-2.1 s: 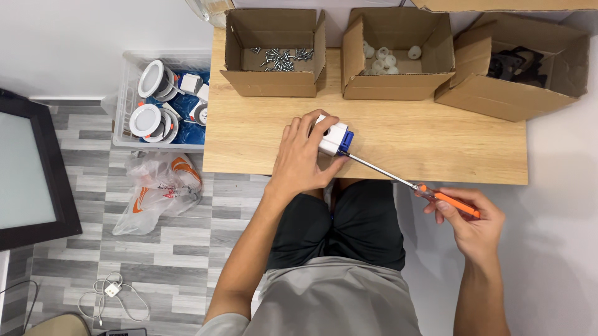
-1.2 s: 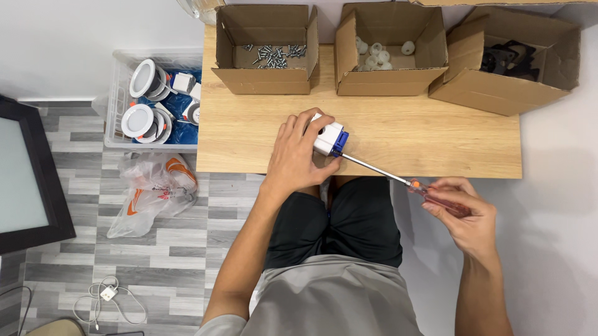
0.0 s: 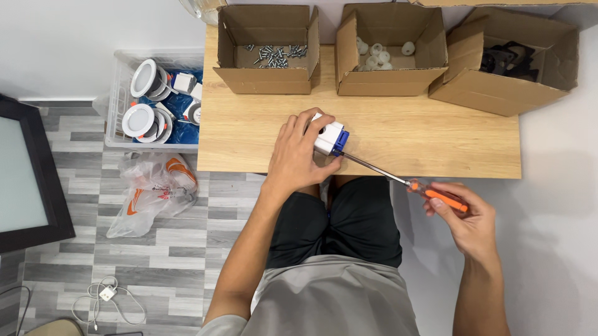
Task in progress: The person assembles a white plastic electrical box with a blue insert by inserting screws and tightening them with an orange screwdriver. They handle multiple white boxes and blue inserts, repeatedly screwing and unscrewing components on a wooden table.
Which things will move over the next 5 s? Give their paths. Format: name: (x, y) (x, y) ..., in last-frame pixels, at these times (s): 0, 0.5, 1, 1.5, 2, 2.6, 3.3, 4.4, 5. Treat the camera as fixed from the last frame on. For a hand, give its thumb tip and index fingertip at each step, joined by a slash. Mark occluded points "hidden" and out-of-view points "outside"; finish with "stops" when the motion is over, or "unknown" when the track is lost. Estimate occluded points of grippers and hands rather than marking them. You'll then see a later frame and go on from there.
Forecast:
right hand: (434, 201)/(431, 187) (442, 195)/(428, 187) (433, 206)/(437, 197) (439, 196)/(428, 192) (429, 206)/(435, 184) (432, 208)/(441, 197) (431, 208)/(437, 199) (438, 202)/(431, 190) (438, 218)/(446, 216)

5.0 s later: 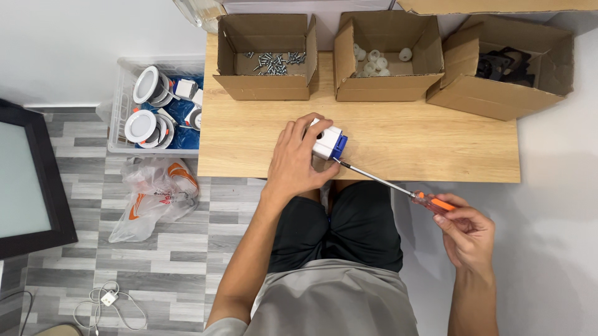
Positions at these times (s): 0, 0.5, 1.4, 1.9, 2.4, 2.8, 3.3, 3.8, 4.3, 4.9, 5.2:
orange-handled screwdriver: (409, 194) (407, 200) (416, 195) (423, 184) (428, 186) (421, 182) (418, 185) (417, 179) stops
white electrical box with blue insert: (327, 141) (324, 141) (324, 141) (325, 141) (325, 152) (326, 157) stops
left hand: (334, 166)/(329, 124) (330, 175)/(334, 171) (289, 68)/(291, 62) (340, 161)/(345, 133) (338, 142)/(339, 135) (347, 176)/(345, 150) (346, 175)/(340, 157) (341, 173)/(340, 158) stops
right hand: (438, 221)/(445, 218) (436, 224)/(446, 218) (446, 218)/(453, 211) (468, 200)/(468, 191) (488, 197)/(477, 190) (477, 191)/(469, 186) (472, 181)/(457, 196) (456, 180)/(453, 189) (450, 191)/(459, 183) (452, 180)/(450, 171) (450, 190)/(457, 178)

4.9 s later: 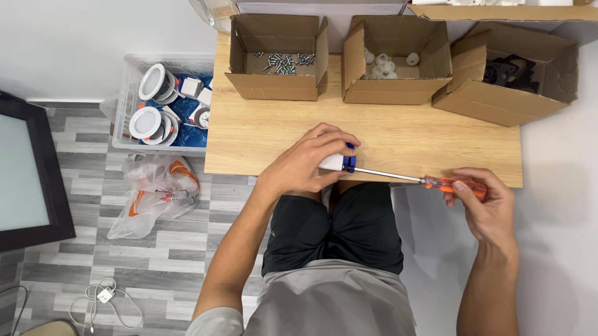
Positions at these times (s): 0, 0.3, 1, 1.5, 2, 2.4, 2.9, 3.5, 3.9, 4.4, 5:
right hand: (457, 184)/(455, 175) (455, 193)/(462, 182) (455, 185)/(447, 183) (451, 200)/(461, 186) (456, 188)/(447, 183) (451, 199)/(460, 190) (454, 187)/(445, 184) (450, 194)/(447, 183) (450, 195)/(450, 185) (450, 192)/(446, 185) (444, 202)/(457, 187)

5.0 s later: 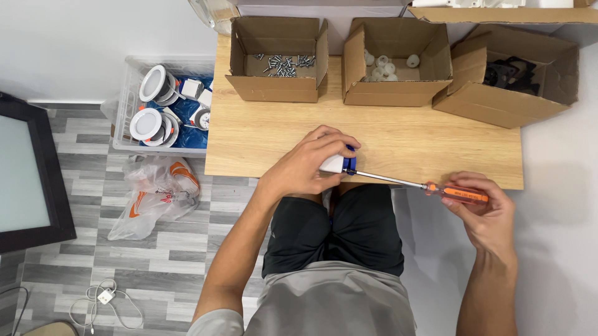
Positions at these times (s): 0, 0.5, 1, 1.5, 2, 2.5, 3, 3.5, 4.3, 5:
orange-handled screwdriver: (421, 186) (422, 186) (420, 190) (420, 194) (424, 205) (431, 214) (428, 206) (434, 186) (442, 176) (437, 180)
left hand: (340, 172)/(350, 160) (339, 173)/(350, 160) (344, 174)/(353, 160) (347, 179)/(354, 160) (349, 174)/(350, 163) (347, 171)/(348, 171) (339, 146)/(340, 145) (305, 59)/(299, 63) (344, 156)/(344, 133) (363, 168)/(358, 139)
right hand: (445, 203)/(458, 189) (455, 199)/(455, 190) (452, 202)/(446, 197) (446, 207)/(447, 196) (451, 221)/(456, 214) (456, 230)/(461, 224) (459, 225)/(462, 219) (475, 206)/(475, 195) (498, 182)/(495, 178) (493, 181)/(492, 179)

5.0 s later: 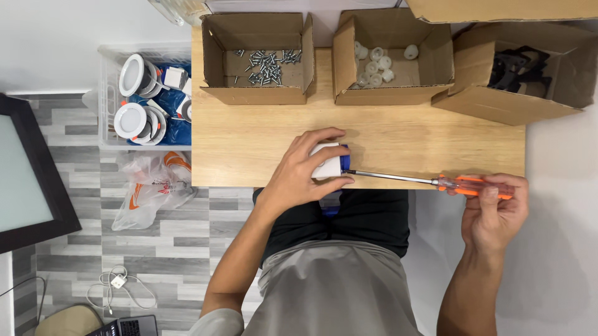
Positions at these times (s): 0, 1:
right hand: (491, 187)/(490, 182) (475, 181)/(481, 174)

